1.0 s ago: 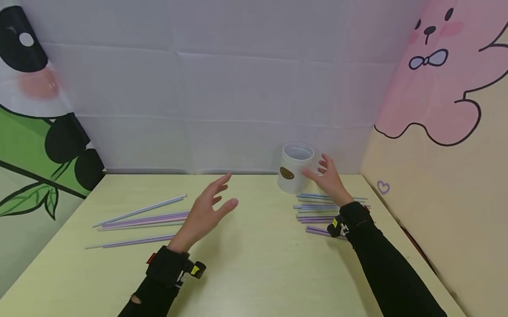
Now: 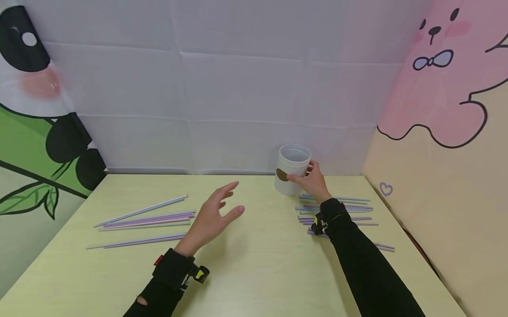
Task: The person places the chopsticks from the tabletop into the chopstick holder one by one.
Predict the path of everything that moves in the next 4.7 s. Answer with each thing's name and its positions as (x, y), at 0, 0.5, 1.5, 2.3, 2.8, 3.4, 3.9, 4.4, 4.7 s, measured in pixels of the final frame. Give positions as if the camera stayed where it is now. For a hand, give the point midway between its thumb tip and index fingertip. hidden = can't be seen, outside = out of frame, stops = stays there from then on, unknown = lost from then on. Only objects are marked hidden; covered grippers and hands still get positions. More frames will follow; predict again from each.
white cylindrical chopstick holder: (291, 171) (282, 172) (254, 206) (247, 217) (247, 216) (248, 216) (247, 217) (247, 216) hidden
purple chopstick: (352, 239) (352, 239) (352, 239) (352, 239) (352, 239) (352, 239) (343, 234) (342, 233) hidden
left hand: (234, 196) (228, 192) (232, 199) (240, 207) stops
right hand: (291, 169) (281, 169) (254, 203) (248, 214) (281, 204) (320, 232) (327, 239) (325, 236) unknown

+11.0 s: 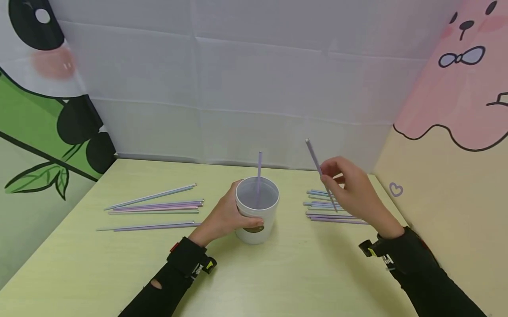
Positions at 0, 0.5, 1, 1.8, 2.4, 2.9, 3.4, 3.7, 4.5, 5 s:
purple chopstick: (322, 176) (300, 136) (272, 152) (266, 171) (250, 177) stops
right hand: (314, 176) (292, 140) (267, 150) (260, 172) (262, 173) (288, 163) (311, 176) (321, 189) (326, 219) (327, 225)

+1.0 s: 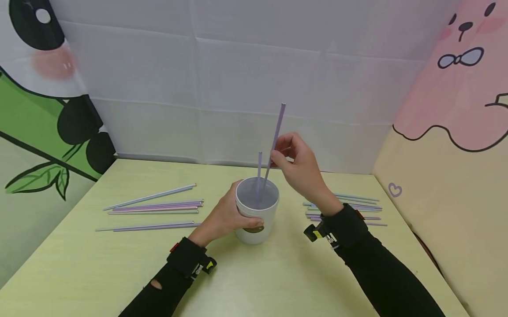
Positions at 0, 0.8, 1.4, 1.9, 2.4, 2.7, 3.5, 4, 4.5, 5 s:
purple chopstick: (272, 152) (266, 171) (250, 178) stops
purple chopstick: (348, 222) (348, 222) (348, 222) (348, 222) (348, 222) (348, 222) (348, 222) (348, 221) (346, 225) (337, 213)
right hand: (267, 151) (260, 172) (262, 173) (288, 163) (311, 176) (320, 189) (326, 219) (326, 225) (325, 224) (320, 209)

